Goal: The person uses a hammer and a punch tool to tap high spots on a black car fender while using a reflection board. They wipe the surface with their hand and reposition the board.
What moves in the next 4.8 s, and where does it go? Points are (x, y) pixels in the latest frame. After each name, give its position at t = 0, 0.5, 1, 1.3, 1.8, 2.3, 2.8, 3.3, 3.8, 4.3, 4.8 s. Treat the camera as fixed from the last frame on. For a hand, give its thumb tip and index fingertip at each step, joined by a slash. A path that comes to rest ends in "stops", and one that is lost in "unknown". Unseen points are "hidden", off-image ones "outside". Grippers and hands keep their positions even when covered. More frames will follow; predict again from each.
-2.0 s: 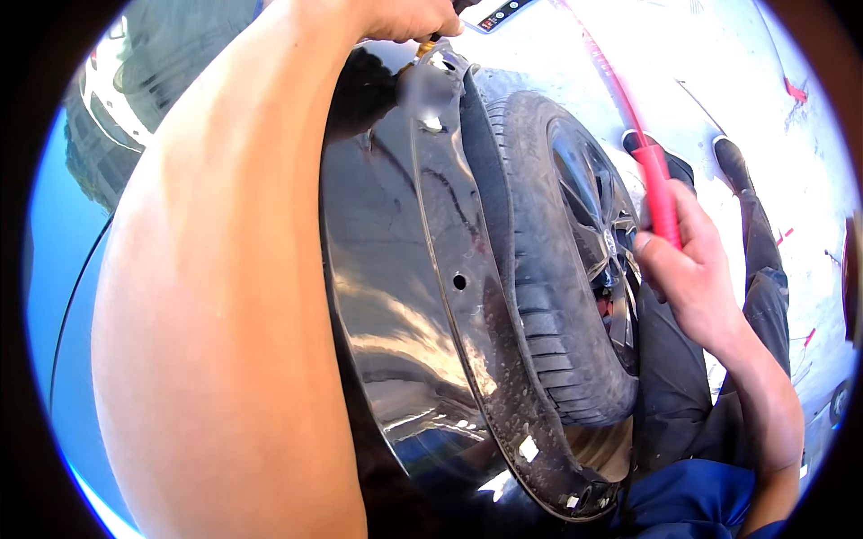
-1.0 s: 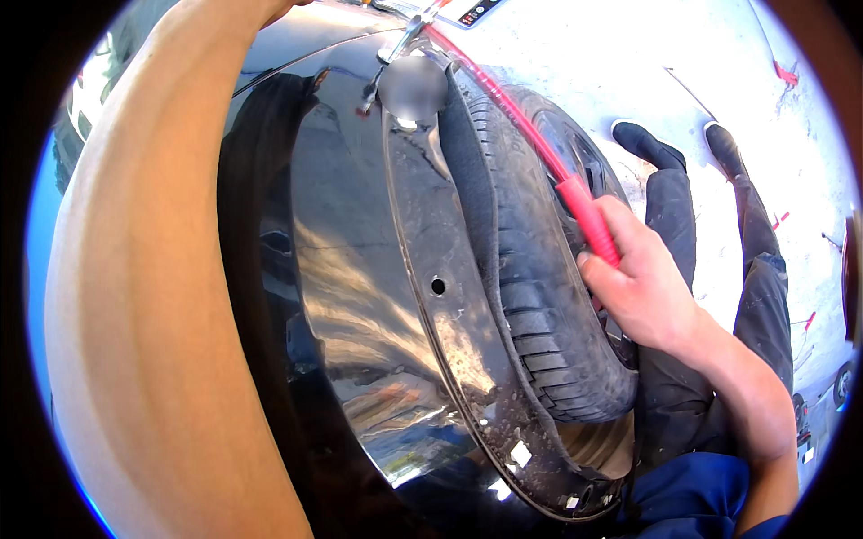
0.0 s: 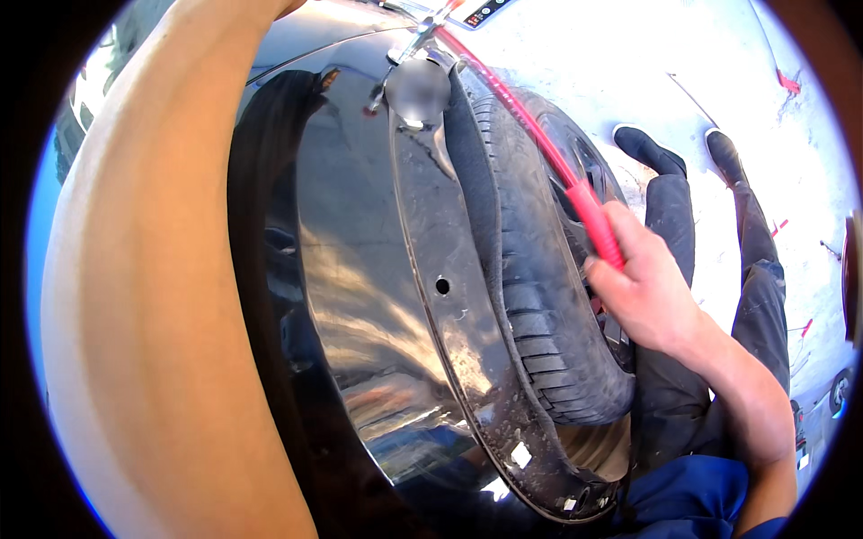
red-handled hammer: (542, 140) (634, 100) (556, 124) (556, 112) (522, 119) (523, 137) (641, 94) (649, 94) (763, 86) (653, 133) (762, 103)
black punch with gold tip: hidden hidden hidden hidden outside outside outside (394, 21) (373, 17) (382, 30) (393, 23)
left hand: outside outside outside outside outside outside outside (413, 18)/(385, 25) outside/(390, 7) (409, 14)/(393, 21) (421, 23)/(401, 31)
right hand: (598, 260)/(603, 243) (610, 243)/(615, 223) (600, 245)/(605, 225) (595, 238)/(599, 225) (582, 251)/(592, 234) (584, 265)/(590, 244) (629, 226)/(632, 212) (672, 250)/(671, 223) (693, 222)/(699, 196) (656, 249)/(660, 229) (689, 223)/(695, 201)

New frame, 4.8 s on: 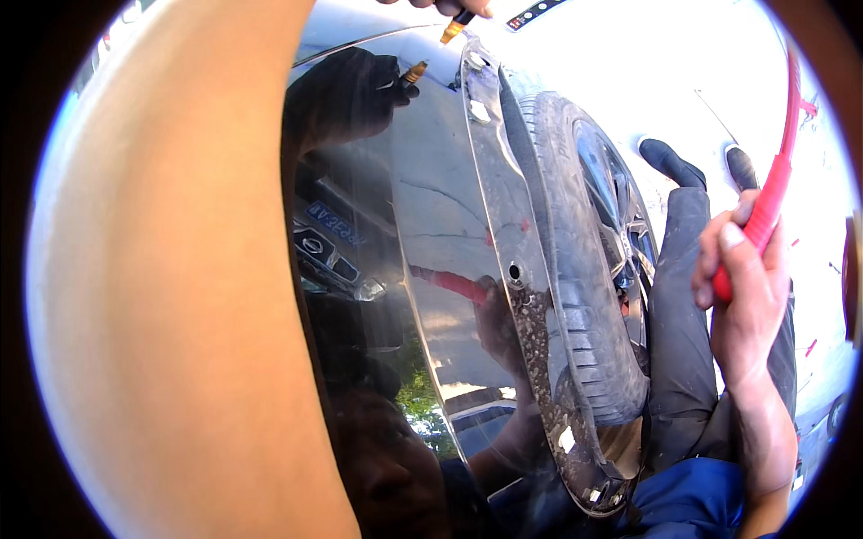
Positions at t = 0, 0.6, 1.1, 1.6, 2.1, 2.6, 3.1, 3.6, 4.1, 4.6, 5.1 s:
red-handled hammer: (789, 132) (787, 105) (678, 123) (787, 121) (735, 115) (719, 155) (765, 101) (692, 107) (712, 129) (742, 82) (704, 111)
black punch with gold tip: (465, 16) outside (456, 13) (450, 1) (453, 6) (449, 15) outside (448, 2) outside outside (462, 11)
left hand: (495, 21)/(469, 24) outside/(461, 4) (481, 10)/(458, 15) outside/(458, 2) (482, 4)/(463, 8) (473, 16)/(455, 20) (456, 6)/(433, 9) (465, 4)/(435, 9) (461, 5)/(433, 8) outside (492, 8)/(468, 11)
right hand: (721, 232)/(727, 213) (736, 214)/(738, 193) (692, 245)/(694, 226) (717, 223)/(715, 202) (705, 233)/(708, 202) (691, 240)/(690, 205) (711, 207)/(714, 190) (689, 222)/(691, 203) (672, 222)/(678, 204) (699, 187)/(697, 171) (691, 226)/(696, 208)

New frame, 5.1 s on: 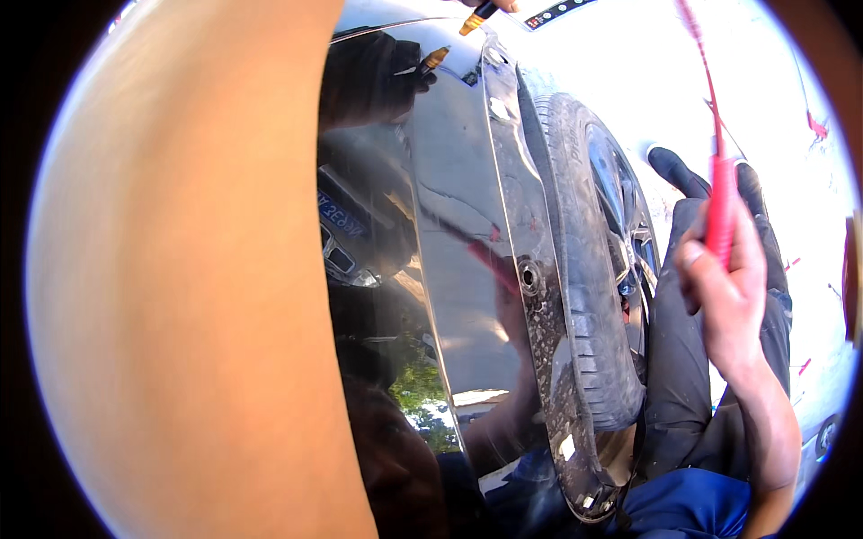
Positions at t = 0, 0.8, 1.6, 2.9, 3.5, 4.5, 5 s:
red-handled hammer: (717, 128) (791, 165) (755, 138) (770, 137) (748, 140) (774, 136) (686, 119)
black punch with gold tip: (485, 9) (482, 15) (485, 11) (496, 15) (500, 19) (509, 6) (486, 3)
left hand: (517, 9)/(491, 10) (508, 18)/(489, 21) (512, 13)/(485, 15) (519, 15)/(490, 16) (520, 19)/(492, 18) (516, 17)/(490, 19) (498, 6)/(475, 4)
right hand: (697, 239)/(702, 222) (724, 254)/(728, 224) (724, 245)/(723, 221) (728, 233)/(730, 214) (717, 242)/(719, 221) (719, 237)/(720, 220) (698, 231)/(699, 211)

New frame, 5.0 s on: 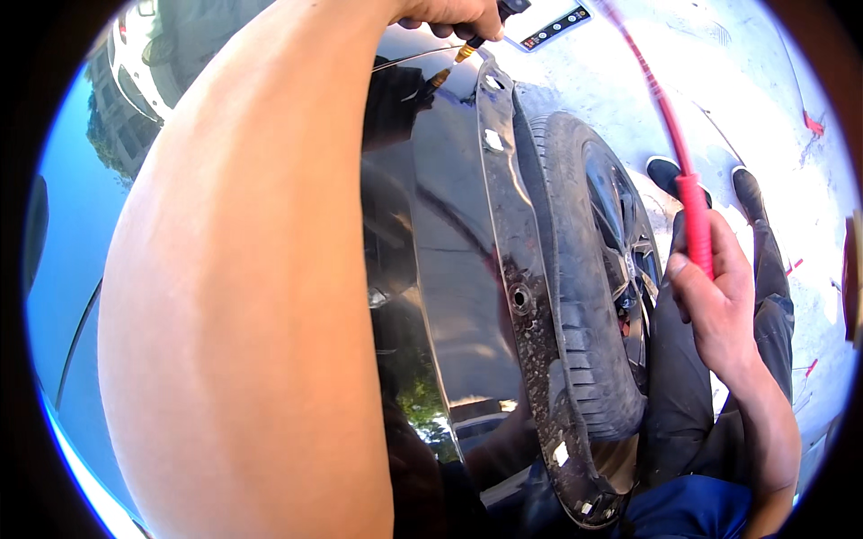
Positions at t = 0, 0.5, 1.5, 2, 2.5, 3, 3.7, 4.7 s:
red-handled hammer: (676, 137) (747, 127) (733, 241) (765, 261) (794, 311) (740, 310) hidden hidden
black punch with gold tip: (483, 34) (483, 15) (691, 175) (659, 304) outside (166, 521) hidden hidden
blue-edged reflection board: (539, 16) (539, 16) (539, 16) (539, 16) (539, 16) (539, 16) (539, 16) outside
left hand: (493, 37)/(473, 34) (495, 26)/(470, 20) (677, 197)/(664, 189) (624, 360)/(596, 296) unknown
right hand: (688, 247)/(690, 227) (684, 232)/(691, 215) (726, 284)/(725, 290) (763, 312)/(769, 298) (781, 342)/(779, 338) (734, 351)/(734, 343) outside/(625, 498) outside

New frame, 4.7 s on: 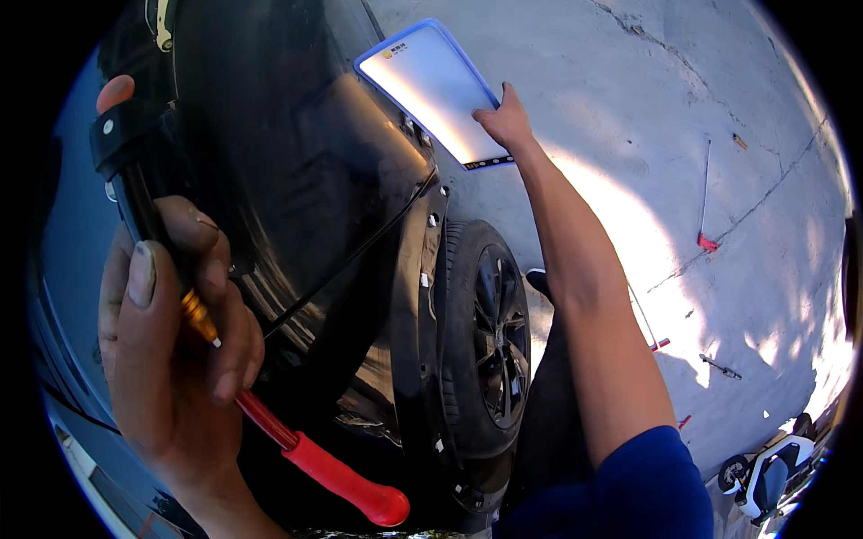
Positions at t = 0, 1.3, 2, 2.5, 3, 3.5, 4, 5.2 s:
red-handled hammer: (259, 411) (311, 388) (585, 317) (581, 360) (555, 362) (598, 379) (568, 370) (576, 364)
black punch with gold tip: (151, 229) (270, 187) (453, 256) (429, 240) (452, 271) (453, 266) (456, 274) (441, 251)
blue-edged reflection board: (434, 92) (452, 146) (472, 285) stops
left hand: (131, 256)/(198, 224) (230, 248)/(288, 206) (442, 280)/(427, 249) (437, 247)/(421, 238) (445, 290)/(427, 265) (448, 287)/(431, 268) (445, 294)/(431, 277) (431, 281)/(417, 250)
right hand: (477, 110)/(506, 85) (502, 166)/(492, 162) (564, 378)/(566, 363) (531, 393)/(535, 385) (527, 404)/(531, 393) (539, 407)/(546, 396) (528, 412)/(536, 401) (526, 404)/(531, 394)

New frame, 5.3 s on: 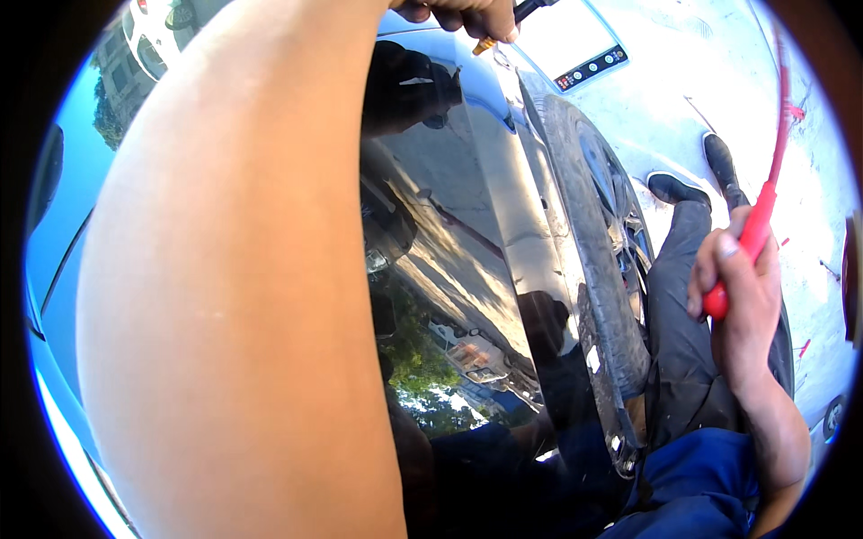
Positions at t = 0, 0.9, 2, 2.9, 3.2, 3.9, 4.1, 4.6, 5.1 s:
red-handled hammer: (778, 155) (761, 151) (724, 139) (702, 151) (701, 154) (741, 138) (714, 175) (775, 145) (737, 142)
black punch with gold tip: (515, 18) (512, 20) (506, 13) (517, 21) (522, 29) (523, 21) (535, 40) (540, 29) (525, 19)
left hand: (508, 48)/(485, 37) (496, 42)/(476, 37) (487, 38)/(474, 32) (510, 42)/(491, 40) (511, 51)/(496, 46) (507, 53)/(499, 45) (526, 58)/(516, 53) (526, 54)/(516, 46) (521, 46)/(503, 43)
right hand: (721, 235)/(717, 228) (706, 239)/(705, 227) (703, 230)/(700, 213) (690, 249)/(692, 233) (706, 236)/(705, 223) (710, 229)/(706, 211) (704, 239)/(706, 224) (722, 223)/(719, 211) (709, 233)/(708, 216)

